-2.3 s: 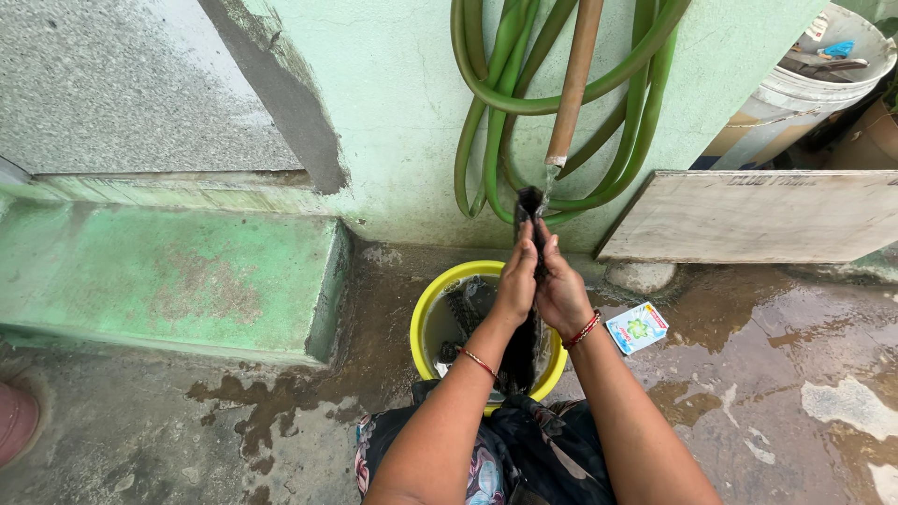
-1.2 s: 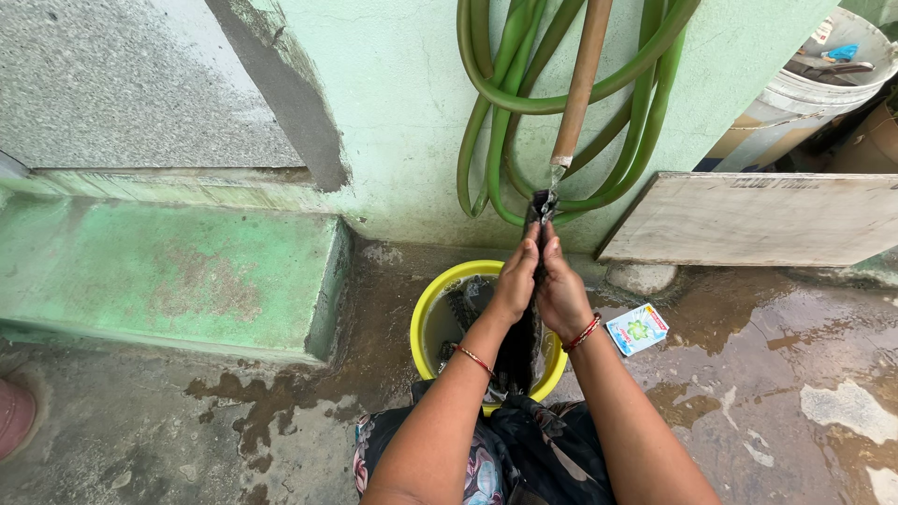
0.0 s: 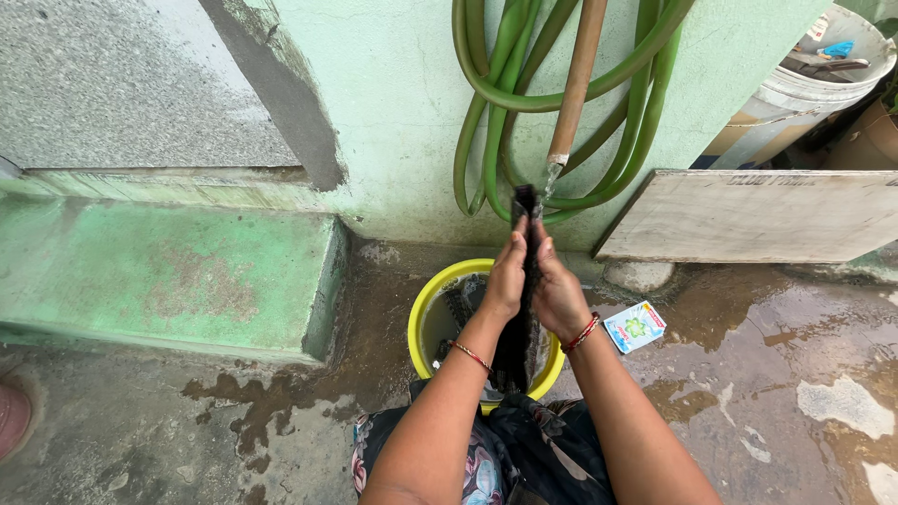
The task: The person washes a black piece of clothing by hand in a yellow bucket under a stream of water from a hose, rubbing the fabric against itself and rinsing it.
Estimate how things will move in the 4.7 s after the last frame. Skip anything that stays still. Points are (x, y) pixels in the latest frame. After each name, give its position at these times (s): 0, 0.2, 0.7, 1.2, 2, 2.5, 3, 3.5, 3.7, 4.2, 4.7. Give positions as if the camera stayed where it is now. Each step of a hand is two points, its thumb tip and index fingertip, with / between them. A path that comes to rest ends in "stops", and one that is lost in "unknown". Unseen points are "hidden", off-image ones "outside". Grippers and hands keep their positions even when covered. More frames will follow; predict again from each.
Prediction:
black textured cloth: (522, 325) (519, 333) (520, 334) (522, 332) (512, 277) (529, 323) (536, 319) (524, 325) (524, 325) (522, 306) (520, 292)
left hand: (517, 233)/(534, 218) (507, 231)/(511, 212) (505, 228)/(507, 209) (511, 232)/(518, 216) (549, 251)/(547, 231) (525, 243)/(526, 226) (537, 274)/(517, 247) (541, 269)/(512, 223) (538, 259)/(525, 238) (518, 225)/(508, 228) (470, 205)/(474, 217)
right hand: (555, 241)/(534, 221) (533, 246)/(515, 227) (526, 249)/(513, 228) (539, 245)/(523, 225) (568, 230)/(545, 217) (555, 236)/(533, 221) (560, 234)/(536, 236) (543, 238)/(531, 249) (533, 238)/(527, 244) (528, 293)/(532, 267) (551, 250)/(544, 252)

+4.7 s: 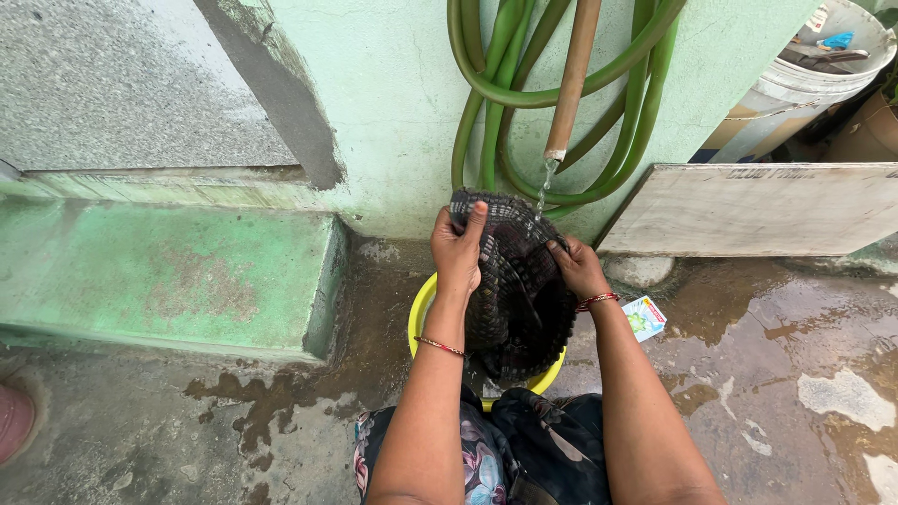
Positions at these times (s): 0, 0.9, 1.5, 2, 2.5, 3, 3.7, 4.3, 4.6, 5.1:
black textured cloth: (518, 288) (536, 300) (530, 306) (538, 303) (536, 305) (533, 307) (542, 307) (541, 305) (525, 309) (529, 309)
left hand: (466, 201)/(471, 213) (503, 241)/(514, 236) (520, 239)/(534, 241) (531, 236)/(545, 229) (525, 233)/(552, 238) (512, 226)/(546, 238) (534, 242)/(548, 234) (531, 242)/(544, 233) (493, 223)/(530, 233) (501, 225)/(541, 235)
right hand: (549, 245)/(542, 248) (548, 236)/(538, 237) (535, 240)/(533, 231) (544, 233)/(536, 222) (538, 239)/(534, 224) (531, 246)/(525, 229) (547, 231)/(543, 216) (546, 231)/(542, 214) (517, 257)/(515, 236) (523, 258)/(521, 238)

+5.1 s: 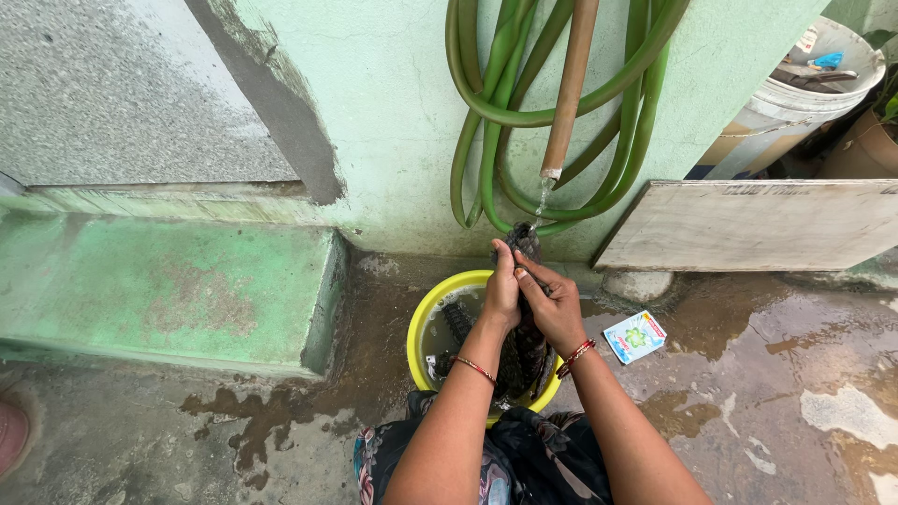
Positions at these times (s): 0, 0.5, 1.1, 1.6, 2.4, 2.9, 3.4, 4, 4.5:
left hand: (499, 242)/(539, 251) (508, 247)/(531, 242) (502, 247)/(529, 249) (507, 248)/(530, 249) (494, 247)/(519, 241) (483, 242)/(519, 245) (494, 246)/(528, 241) (494, 245)/(530, 243) (509, 252)/(544, 249)
right hand: (521, 274)/(519, 254) (533, 262)/(533, 243) (525, 269)/(522, 250) (535, 257)/(565, 218) (524, 264)/(525, 245) (515, 276)/(524, 249) (524, 270)/(530, 246) (522, 271)/(527, 249) (542, 254)/(547, 236)

